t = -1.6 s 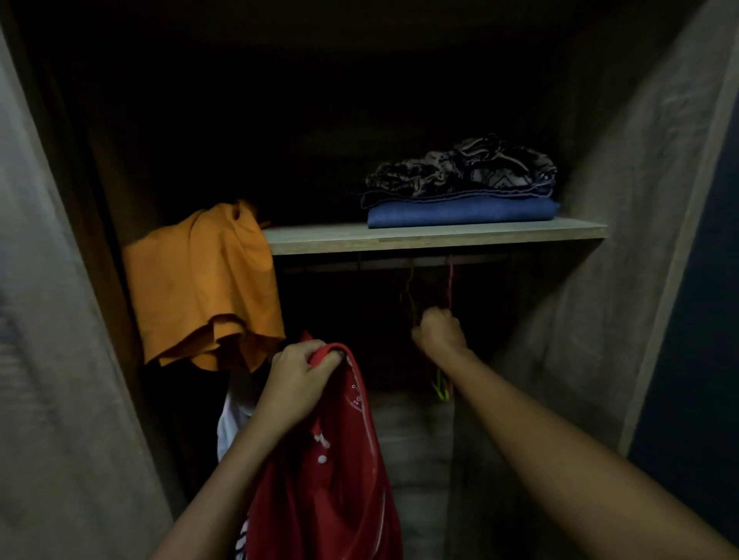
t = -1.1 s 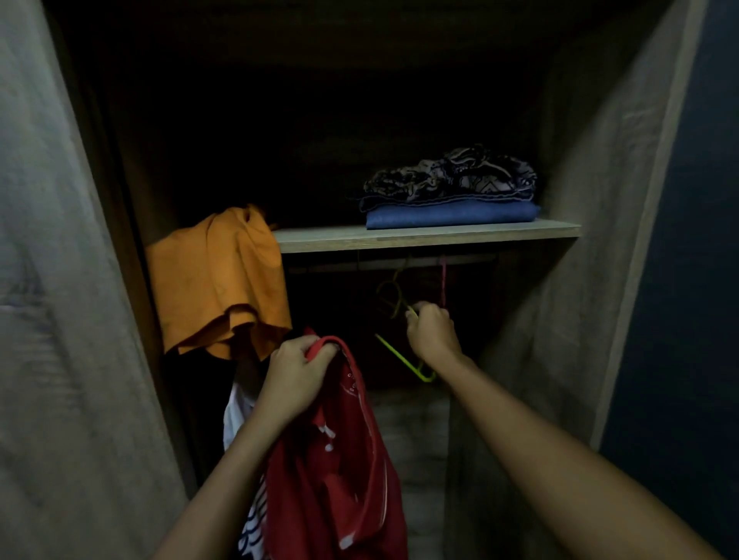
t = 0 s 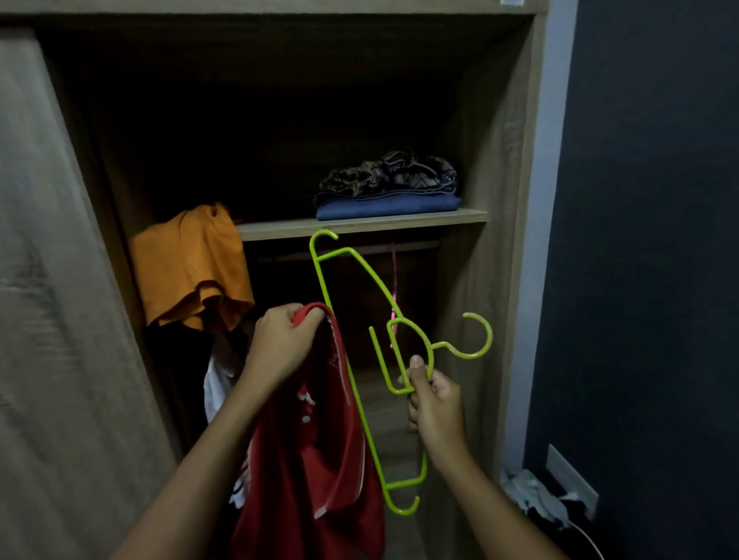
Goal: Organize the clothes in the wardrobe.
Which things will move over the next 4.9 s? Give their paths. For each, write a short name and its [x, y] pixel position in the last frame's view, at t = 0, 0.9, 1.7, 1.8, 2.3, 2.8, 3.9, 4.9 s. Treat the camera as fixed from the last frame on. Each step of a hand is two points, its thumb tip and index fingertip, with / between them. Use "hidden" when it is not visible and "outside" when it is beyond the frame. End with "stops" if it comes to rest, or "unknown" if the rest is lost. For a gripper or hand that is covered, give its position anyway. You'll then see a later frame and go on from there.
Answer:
red polo shirt with deer logo: [309, 450] outside outside outside outside [683, 539] [341, 381] [357, 366]
lime green hanger: [381, 364] [513, 294] [533, 375] [532, 373] [530, 340] [451, 307] [342, 279] hidden
red shirt with yellow collar trim: hidden hidden hidden hidden hidden hidden [287, 407] [322, 377]
left hand: [318, 308]/[301, 332] [432, 269]/[452, 245] [467, 338]/[462, 330] [500, 362]/[501, 359] [434, 322]/[416, 337] [344, 303]/[346, 319] [284, 340]/[274, 331] [313, 261]/[307, 258]
right hand: [415, 359]/[403, 388] [559, 316]/[560, 332] [544, 388]/[552, 377] [532, 378]/[552, 378] [542, 342]/[562, 347] [534, 271]/[516, 284] [352, 310]/[343, 319] [338, 296]/[351, 305]

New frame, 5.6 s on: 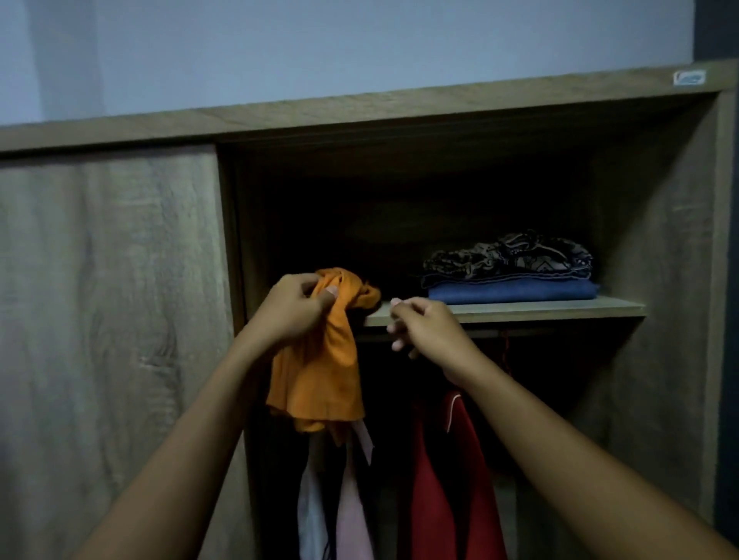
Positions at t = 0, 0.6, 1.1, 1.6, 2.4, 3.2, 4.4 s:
orange t-shirt: [321, 352] [245, 402] [372, 408] [328, 446] [389, 447] [375, 441] [357, 492]
left hand: [336, 285]/[343, 294] [259, 364]/[269, 364] [283, 273]/[316, 314] [318, 336]/[325, 328] [340, 325]/[354, 328] [296, 308]/[315, 327] [348, 310]/[360, 339]
right hand: [393, 300]/[386, 313] [399, 284]/[373, 278] [333, 296]/[313, 287] [374, 325]/[383, 274] [402, 251]/[395, 269] [441, 254]/[440, 282] [377, 394]/[386, 396]

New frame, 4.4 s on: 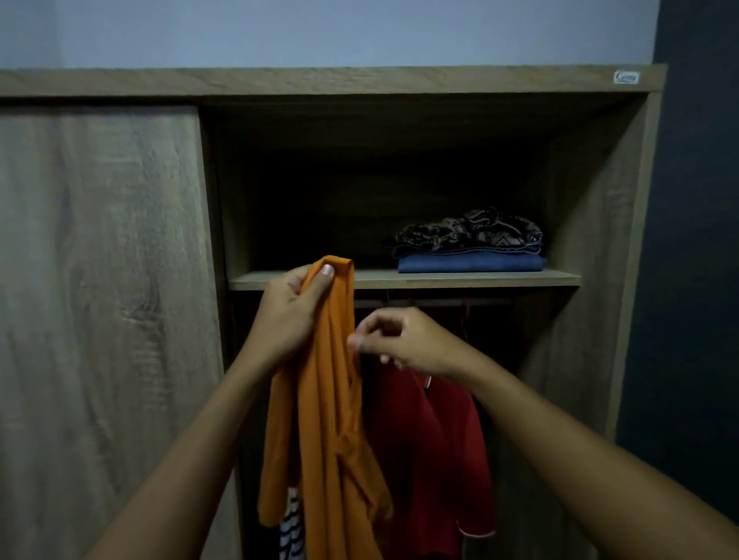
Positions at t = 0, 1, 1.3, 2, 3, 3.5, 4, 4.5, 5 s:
orange t-shirt: [329, 416] [407, 436] [402, 447] [401, 426] [450, 474] [523, 473] [705, 555] outside outside
pink hanger: [483, 389] [483, 389] [483, 389] [484, 378] [556, 416] [696, 369] outside outside outside
left hand: [325, 267]/[335, 294] [343, 328]/[354, 346] [392, 331]/[401, 346] [410, 327]/[399, 348] [466, 341]/[451, 367] [538, 316]/[515, 342] [660, 313]/[640, 340] [509, 436]/[522, 429] [654, 420]/[653, 428]
right hand: [349, 340]/[357, 344] [426, 294]/[420, 315] [457, 329]/[458, 342] [473, 349]/[479, 356] [570, 396]/[556, 426] [719, 376]/[686, 416] outside outside [724, 447]/[737, 466]

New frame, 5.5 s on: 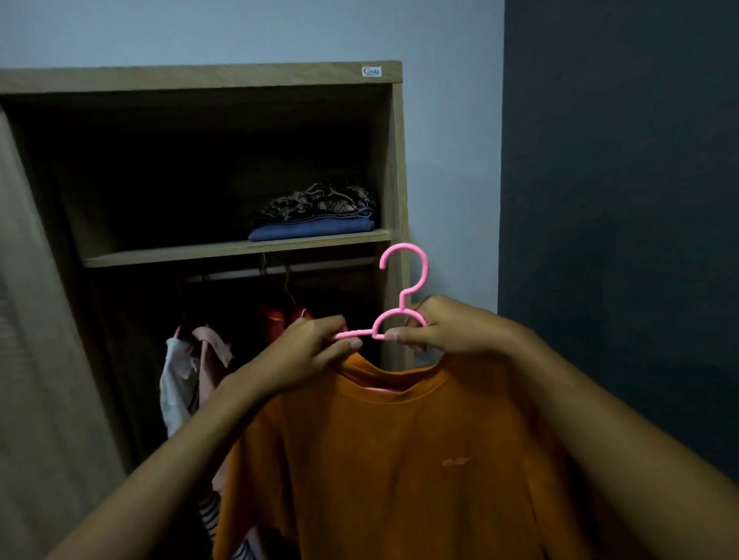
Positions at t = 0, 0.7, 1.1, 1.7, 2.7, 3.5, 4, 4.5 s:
red polo shirt with deer logo: [303, 315] [303, 315] [308, 398] [306, 388] [318, 393] [327, 394] stops
lime green hanger: [289, 289] [289, 289] [289, 288] [296, 295] [321, 300] hidden hidden hidden
orange t-shirt: [398, 462] [418, 443] [403, 422] [333, 371] [353, 372] [287, 372] stops
pink hanger: [395, 344] [373, 340] [359, 347] [345, 291] [354, 294] hidden hidden hidden
wooden sliding wardrobe door: [46, 369] [46, 369] [46, 369] [46, 369] [46, 369] [46, 369] outside outside
left hand: [358, 342]/[347, 351] [329, 356]/[338, 346] [319, 327]/[320, 318] [318, 319]/[303, 315] [322, 322]/[318, 307] [113, 346]/[95, 325] unknown
right hand: [386, 331]/[409, 350] [421, 323]/[427, 353] [383, 343]/[397, 357] [346, 315]/[350, 317] [358, 312]/[364, 316] [168, 447]/[181, 461] [112, 519]/[105, 532] [148, 525]/[147, 537]

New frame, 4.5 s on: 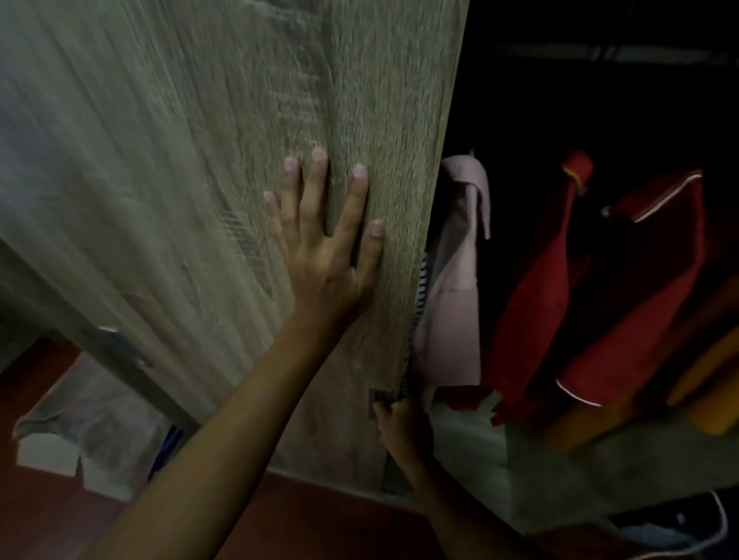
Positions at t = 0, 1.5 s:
wooden sliding wardrobe door: [260, 231] outside
left hand: [366, 211]/[346, 167] outside
right hand: [379, 399]/[381, 414] [711, 480]/[707, 482]

